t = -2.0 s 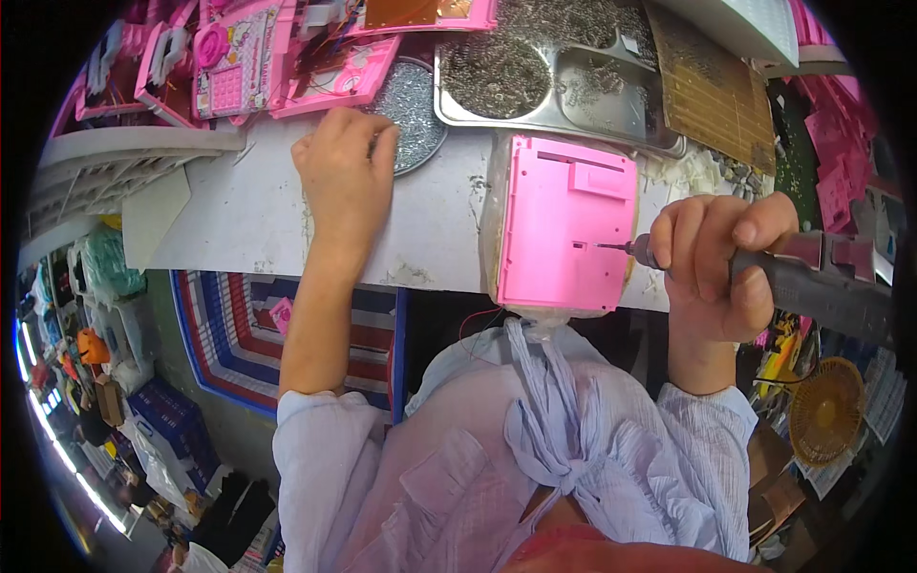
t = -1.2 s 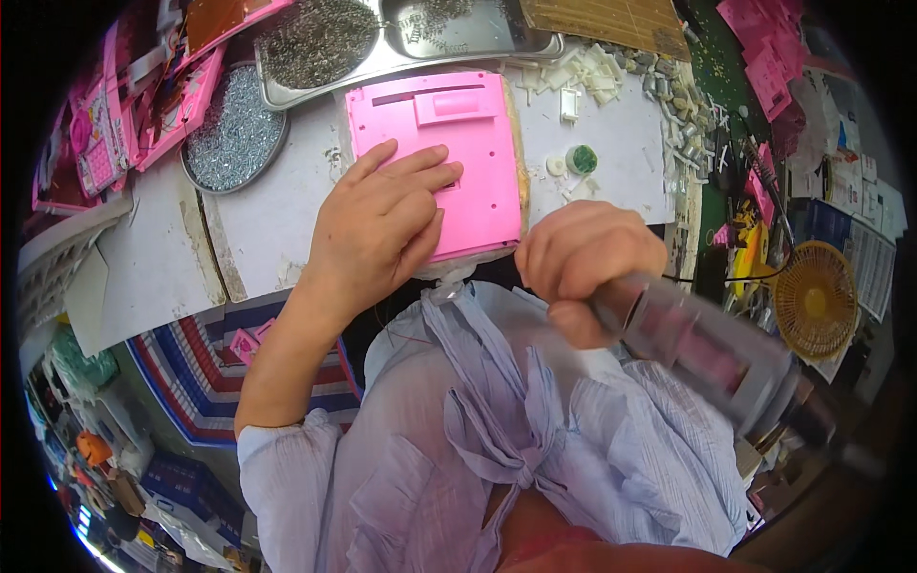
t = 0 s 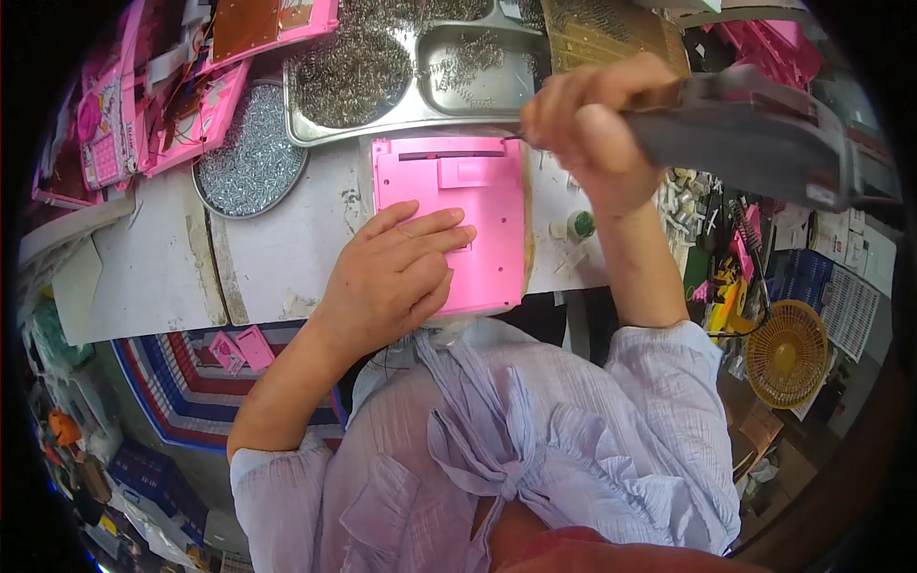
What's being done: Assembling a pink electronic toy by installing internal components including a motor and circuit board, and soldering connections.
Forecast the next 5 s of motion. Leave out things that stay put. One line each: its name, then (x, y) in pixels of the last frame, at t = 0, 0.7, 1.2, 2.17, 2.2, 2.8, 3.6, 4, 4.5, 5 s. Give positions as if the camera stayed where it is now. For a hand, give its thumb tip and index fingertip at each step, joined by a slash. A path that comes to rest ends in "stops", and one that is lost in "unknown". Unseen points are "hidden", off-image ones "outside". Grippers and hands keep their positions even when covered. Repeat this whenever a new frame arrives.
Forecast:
gray electric screwdriver: (716, 136) (745, 207) (641, 332) (603, 64) (596, 78) (524, 369) (544, 358) (537, 385) (491, 449) (516, 480)
left hand: (444, 270)/(429, 277) (450, 274)/(449, 268) (428, 262)/(423, 256) (424, 269)/(419, 270) (423, 268)/(418, 270) (403, 258)/(397, 247) (269, 166)/(263, 160) (300, 203)/(289, 210) (400, 295)/(389, 290) (406, 308)/(390, 311)
right hand: (604, 117)/(625, 141) (637, 228)/(623, 150) (555, 420)/(531, 300) (355, 133)/(392, 118) (361, 147)/(399, 130) (452, 384)/(369, 236) (416, 364)/(407, 304) (363, 333)/(376, 319) (419, 448)/(398, 354) (439, 472)/(425, 405)

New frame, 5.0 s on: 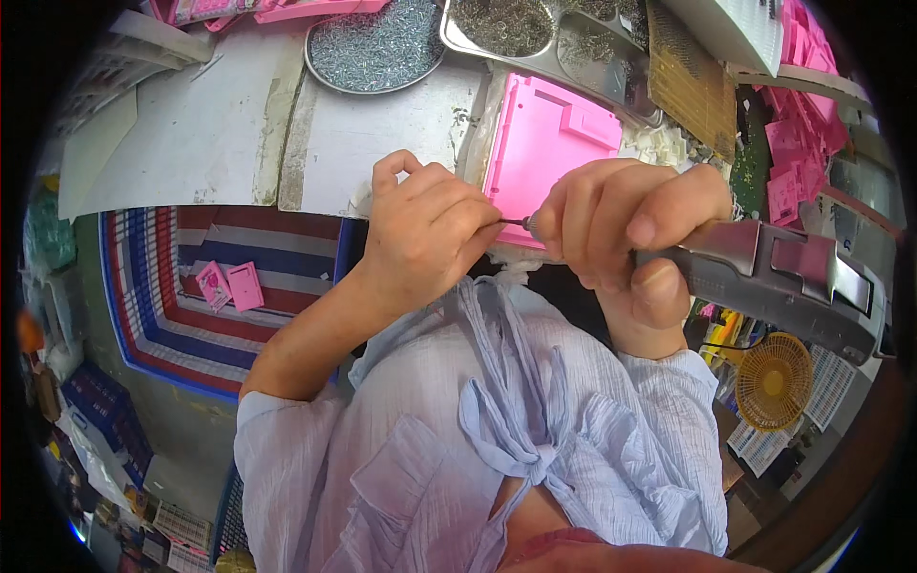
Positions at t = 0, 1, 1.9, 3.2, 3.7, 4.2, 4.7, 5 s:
gray electric screwdriver: (738, 275) (787, 234) (745, 282) (802, 178) (804, 162) (796, 36) stops
left hand: (492, 230)/(485, 224) (541, 203)/(571, 178) (553, 199)/(577, 174) outside unknown
right hand: (642, 306)/(645, 230) (741, 194)/(753, 169) (656, 235)/(667, 218) (769, 187)/(768, 118) (763, 174)/(762, 111) (699, 163)/(686, 147) (618, 159)/(596, 119) (593, 190)/(598, 164)

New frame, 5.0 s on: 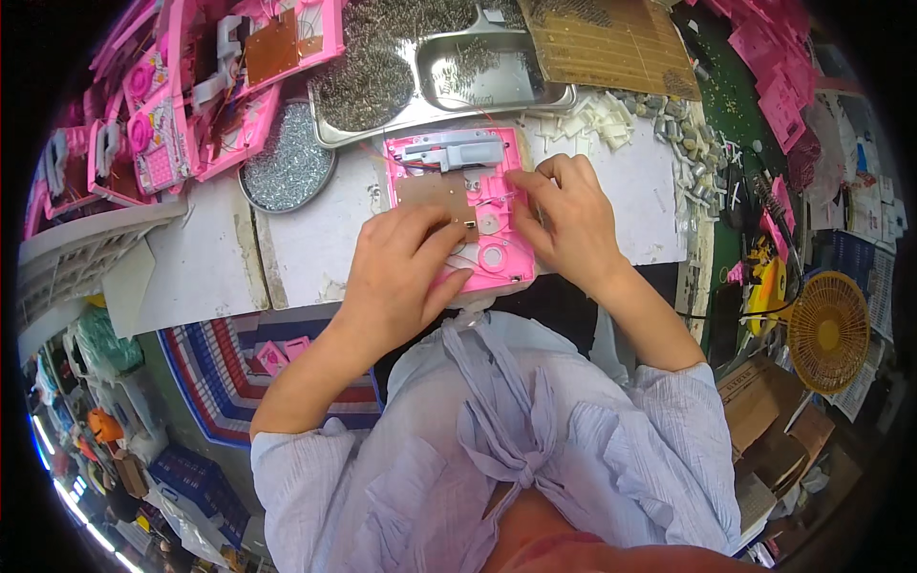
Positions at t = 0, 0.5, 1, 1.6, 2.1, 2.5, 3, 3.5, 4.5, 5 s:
left hand: (448, 263)/(451, 221) (452, 270)/(458, 229) (462, 273)/(460, 220) (488, 255)/(478, 194) (474, 329)/(487, 311) (420, 320)/(414, 316) (428, 304)/(420, 284) (445, 324)/(439, 317) (423, 311)/(420, 297) (421, 308)/(415, 293)
right hand: (525, 204)/(517, 177) (495, 205)/(485, 187) (513, 212)/(495, 190) (529, 298)/(541, 230) (491, 300)/(479, 263) (438, 302)/(425, 271) (437, 303)/(436, 281) (434, 310)/(427, 288) outside outside

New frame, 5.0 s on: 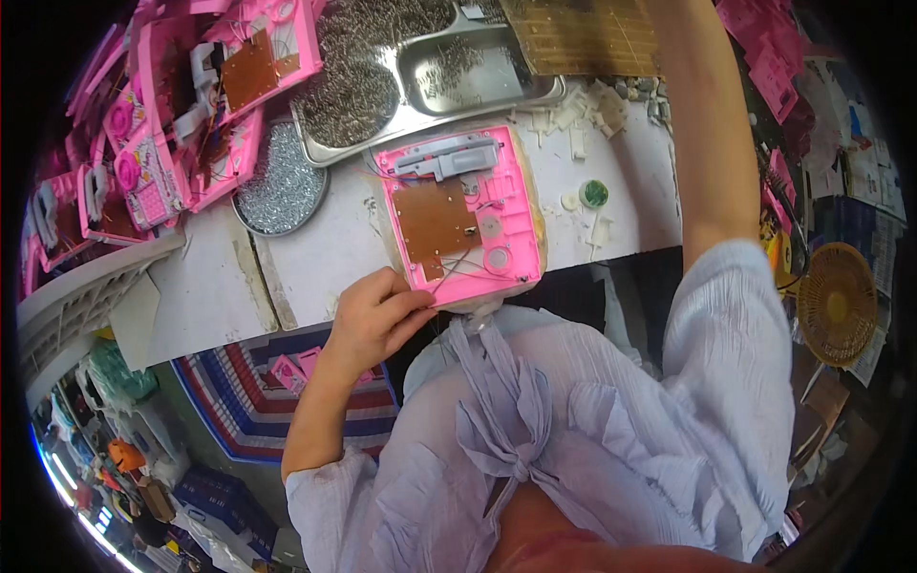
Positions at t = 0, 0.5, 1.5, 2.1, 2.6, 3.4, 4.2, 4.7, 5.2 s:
white plastic latch: (599, 231) (606, 229) (622, 226) (633, 219) (538, 284) (574, 248) (510, 223) stops
left hand: (428, 317)/(422, 304) (426, 313)/(424, 298) (428, 155)/(425, 142) (469, 86)/(457, 71) (457, 273)/(458, 259) (501, 240)/(492, 226) (457, 214)/(458, 210) (478, 255)/(486, 243) (467, 233)/(471, 224)
right hand: outside (511, 263)/(506, 249) (620, 243)/(622, 220) (619, 237)/(623, 210) (541, 302)/(535, 267) (570, 273)/(563, 233) (531, 238)/(517, 217) (520, 238)/(509, 219) (521, 240)/(511, 221)

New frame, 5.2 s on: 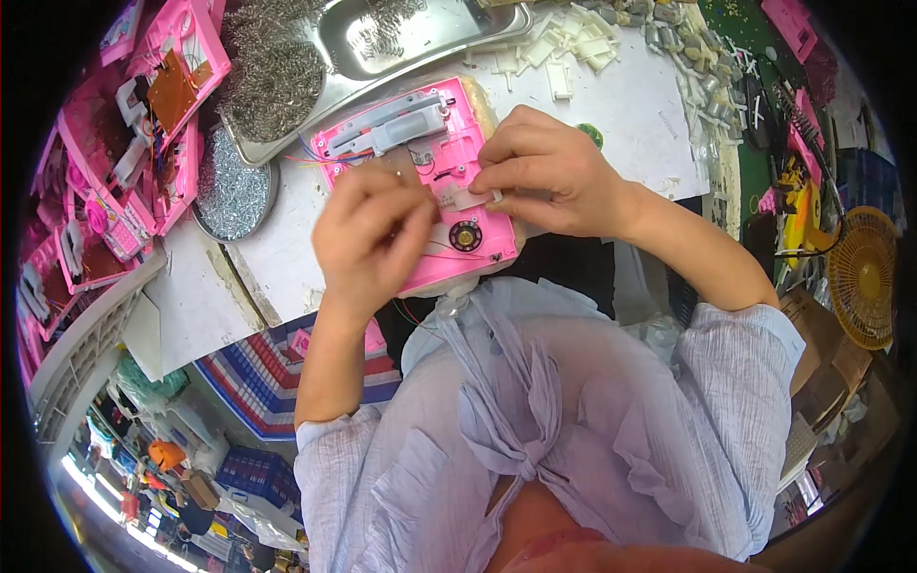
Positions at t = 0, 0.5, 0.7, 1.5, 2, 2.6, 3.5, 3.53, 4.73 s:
small gray motor: hidden hidden hidden hidden hidden (640, 50) (646, 168) (648, 165) (676, 154)
left hand: (431, 205)/(430, 196) (436, 211)/(434, 202) (443, 234)/(443, 225) (425, 232)/(428, 217) (430, 238)/(435, 218) (553, 129)/(546, 109) (660, 184)/(619, 186) (666, 178)/(626, 179) outside
right hand: (498, 204)/(480, 185) (485, 217)/(472, 200) (522, 200)/(507, 173) (665, 43)/(673, 42) (654, 50)/(662, 45) (623, 55)/(633, 40) (648, 195)/(651, 156) (653, 189)/(657, 153) (663, 183)/(685, 152)

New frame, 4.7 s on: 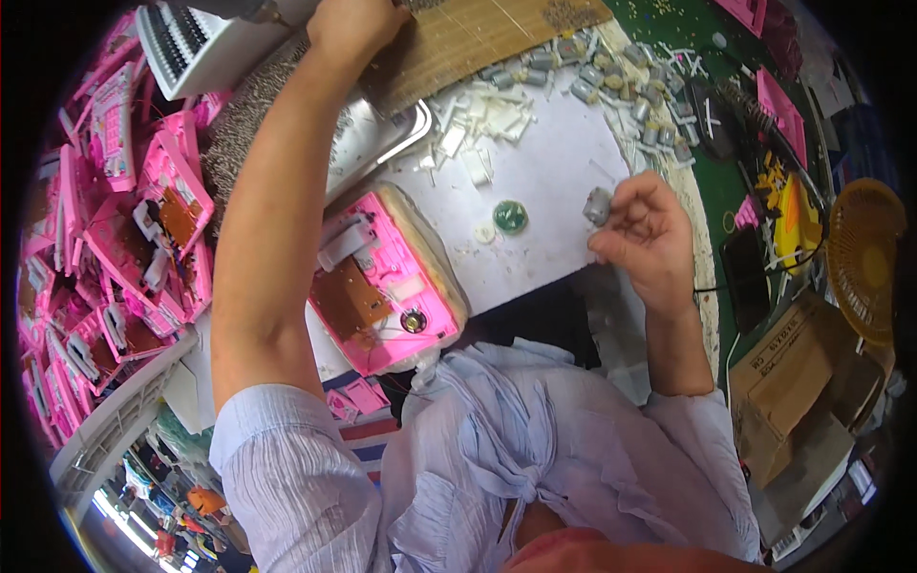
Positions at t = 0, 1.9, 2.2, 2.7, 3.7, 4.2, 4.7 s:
small gray motor: (598, 206) (435, 309) (422, 325) (414, 329) (402, 244) (375, 260) hidden
left hand: (390, 14)/(377, 12) (429, 326)/(406, 311) (410, 333)/(391, 332) (404, 337)/(384, 334) (327, 288)/(308, 273) (360, 310)/(349, 308) (347, 306)/(333, 306)
right hand: (587, 241)/(608, 201) (446, 329)/(416, 271) (442, 336)/(401, 309) (439, 336)/(409, 330) (417, 249)/(401, 230) (388, 262)/(361, 252) (352, 272)/(337, 276)

